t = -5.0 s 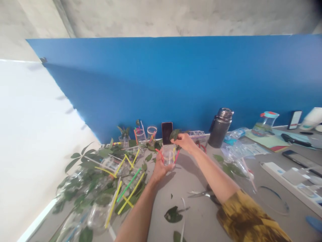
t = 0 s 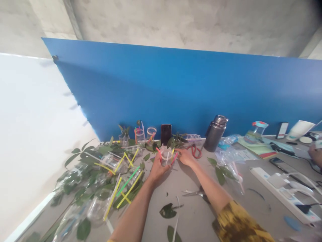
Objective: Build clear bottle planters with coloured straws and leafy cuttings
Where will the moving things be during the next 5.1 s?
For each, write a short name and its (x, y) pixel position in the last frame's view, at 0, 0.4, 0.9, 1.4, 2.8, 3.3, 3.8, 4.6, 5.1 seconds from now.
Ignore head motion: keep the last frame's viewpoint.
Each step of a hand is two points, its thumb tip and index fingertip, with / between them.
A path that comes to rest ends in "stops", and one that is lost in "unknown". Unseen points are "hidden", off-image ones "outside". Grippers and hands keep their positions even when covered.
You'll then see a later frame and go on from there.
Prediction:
large leafy cutting: (180, 140) (180, 140) (180, 140) (180, 140) (181, 135) (168, 137) (166, 138) (174, 135) (177, 132)
right hand: (178, 155)/(174, 150) (175, 155)/(170, 153) (172, 154)/(169, 155) (180, 153)/(180, 150) (178, 142)/(180, 145) (171, 144)/(172, 145) (171, 148)/(171, 149) (172, 145)/(173, 144) (183, 136)/(183, 136)

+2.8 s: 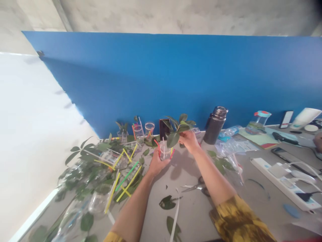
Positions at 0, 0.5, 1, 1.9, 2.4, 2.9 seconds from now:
large leafy cutting: (178, 128) (165, 131) (163, 132) (170, 129) (172, 126) (179, 144)
left hand: (169, 160)/(165, 145) (170, 159)/(166, 149) (168, 155)/(162, 145) (161, 143)/(161, 143) (156, 135)/(156, 135) (154, 152)/(155, 154)
right hand: (175, 136)/(177, 139) (169, 138)/(170, 140) (168, 142)/(169, 144) (169, 140)/(170, 138) (180, 130)/(180, 130) (176, 127)/(177, 128)

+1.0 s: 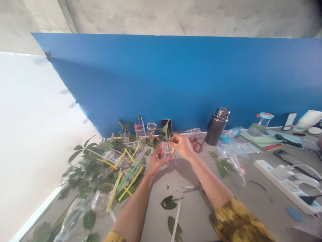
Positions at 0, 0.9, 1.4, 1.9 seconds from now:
large leafy cutting: (166, 132) (173, 129) (175, 126) (181, 144)
left hand: (169, 155)/(164, 145) (163, 143)/(163, 143) (158, 135)/(158, 135) (156, 152)/(157, 154)
right hand: (170, 142)/(171, 144) (171, 140)/(172, 139) (182, 130)/(182, 130) (179, 127)/(179, 128)

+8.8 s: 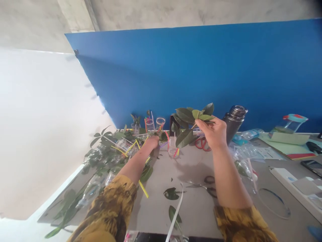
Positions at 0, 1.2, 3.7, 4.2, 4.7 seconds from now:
small green leaf sprig: (163, 136) (166, 132) hidden (164, 130) (179, 139)
left hand: (160, 146)/(158, 143) (169, 135)/(165, 126) unknown
right hand: (195, 120)/(197, 120) (200, 117)/(202, 121) (202, 117)/(205, 121) (198, 118)/(200, 121) (203, 116)/(204, 120)

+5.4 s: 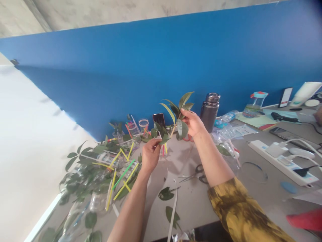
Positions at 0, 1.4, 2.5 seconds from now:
small green leaf sprig: (165, 139) (169, 143) (161, 136)

